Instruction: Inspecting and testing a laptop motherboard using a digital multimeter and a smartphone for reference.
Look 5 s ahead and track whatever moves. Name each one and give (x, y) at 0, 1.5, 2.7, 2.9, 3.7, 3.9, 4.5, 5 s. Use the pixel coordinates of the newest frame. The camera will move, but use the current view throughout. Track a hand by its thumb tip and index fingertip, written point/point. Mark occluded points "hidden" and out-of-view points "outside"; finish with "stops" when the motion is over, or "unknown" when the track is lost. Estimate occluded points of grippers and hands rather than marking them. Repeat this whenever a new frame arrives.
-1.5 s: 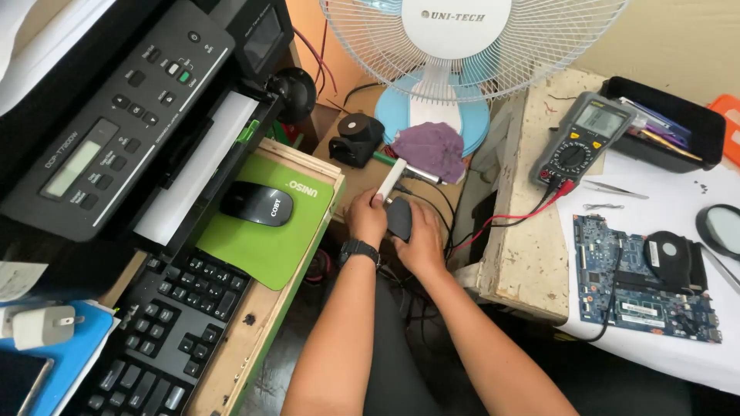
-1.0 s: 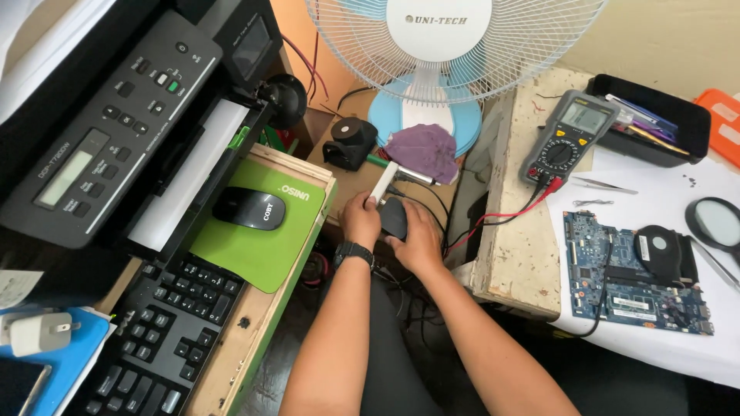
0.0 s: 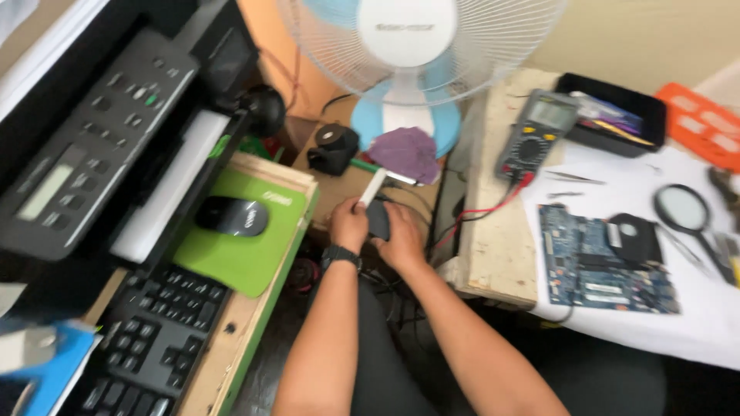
silver tweezers: (573, 178) (573, 178) (573, 178) (573, 178) (614, 196) (659, 266) (708, 302) (713, 321)
left hand: (359, 201)/(361, 198) (540, 308)/(539, 284) (542, 307)/(542, 283) (541, 303)/(537, 282) (530, 291)/(527, 283) (531, 283)/(522, 280) (538, 278)/(539, 263) (543, 301)/(541, 287)
right hand: (374, 240)/(386, 202) (609, 338)/(615, 320) (663, 275)/(662, 257) (615, 214)/(600, 203) (624, 204)/(616, 195) (644, 266)/(645, 258) (711, 296)/(700, 292) (719, 307)/(698, 320)

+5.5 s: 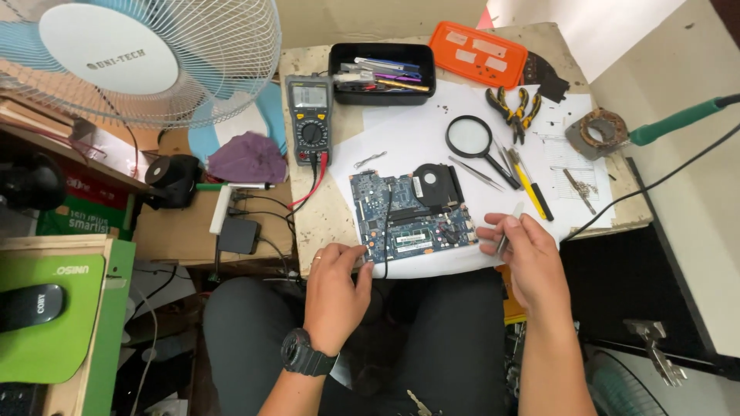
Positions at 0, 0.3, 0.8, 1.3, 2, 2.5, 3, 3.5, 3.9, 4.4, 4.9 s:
silver tweezers: (508, 231) (497, 255) (496, 265) (487, 258) (274, 277) (272, 288) (269, 299) (267, 308) (316, 281) (425, 266) (421, 265)
smartphone: hidden hidden hidden hidden outside outside outside outside (122, 400) (331, 273) (326, 285)
left hand: (369, 265)/(364, 248) (358, 263)/(355, 241) (357, 257)/(355, 239) (343, 264)/(345, 244) outside outside outside outside (158, 374)/(167, 330) (338, 279)/(343, 236) (324, 279)/(349, 256)
right hand: (508, 218)/(496, 235) (500, 239)/(487, 254) (497, 250)/(480, 263) (488, 241)/(478, 258) (276, 284)/(265, 282) unknown

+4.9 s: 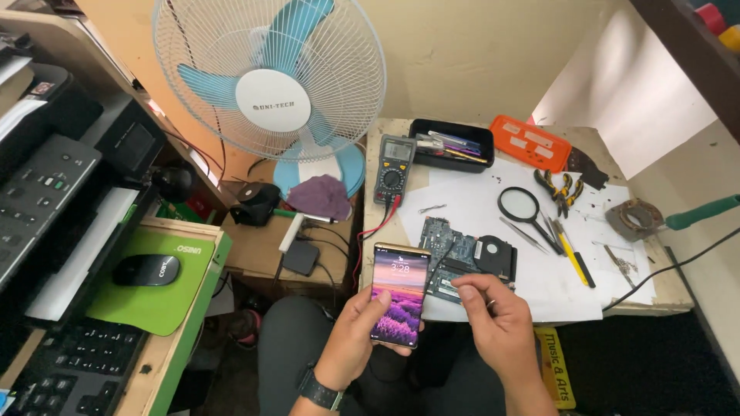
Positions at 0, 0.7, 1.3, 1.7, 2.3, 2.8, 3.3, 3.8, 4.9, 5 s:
silver tweezers: (476, 298) hidden hidden hidden hidden (478, 252) (482, 234) (475, 226) (483, 251) (484, 243)
smartphone: (398, 296) (385, 286) (413, 291) (421, 293) (382, 293) (408, 227) (418, 226) (416, 229) (407, 233) (408, 232)
left hand: (392, 294)/(410, 283) (366, 281)/(399, 282) (388, 280)/(422, 277) (404, 285)/(429, 285) (351, 282)/(393, 282) (385, 217)/(415, 228) (404, 223)/(416, 234) (394, 225)/(413, 238) (393, 222)/(410, 232) (393, 222)/(411, 232)
right hand: (466, 288)/(455, 285) (419, 282)/(412, 250) (458, 290)/(440, 273) (464, 294)/(447, 276) (505, 275)/(484, 275) (496, 247)/(474, 246) (472, 240)/(471, 232) (468, 232)/(469, 223) (471, 255)/(475, 249) (473, 248)/(477, 242)

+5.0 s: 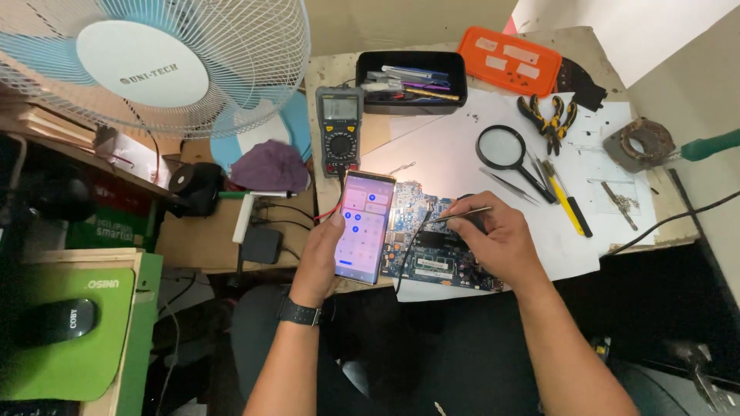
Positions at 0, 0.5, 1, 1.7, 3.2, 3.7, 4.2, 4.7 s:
silver tweezers: (461, 214) (431, 202) (428, 196) (427, 198) (424, 201) stops
smartphone: (363, 226) (369, 225) (371, 214) (375, 220) (368, 241) (371, 240) stops
left hand: (345, 210)/(371, 213) (349, 207)/(374, 211) (353, 204)/(375, 205) (360, 212)/(377, 227) (337, 224)/(367, 230) (341, 222)/(370, 228) (341, 218)/(368, 224) (342, 215)/(372, 222)
right hand: (449, 221)/(452, 213) (420, 209)/(418, 203) (420, 205)/(417, 199) (416, 205)/(415, 200) stops

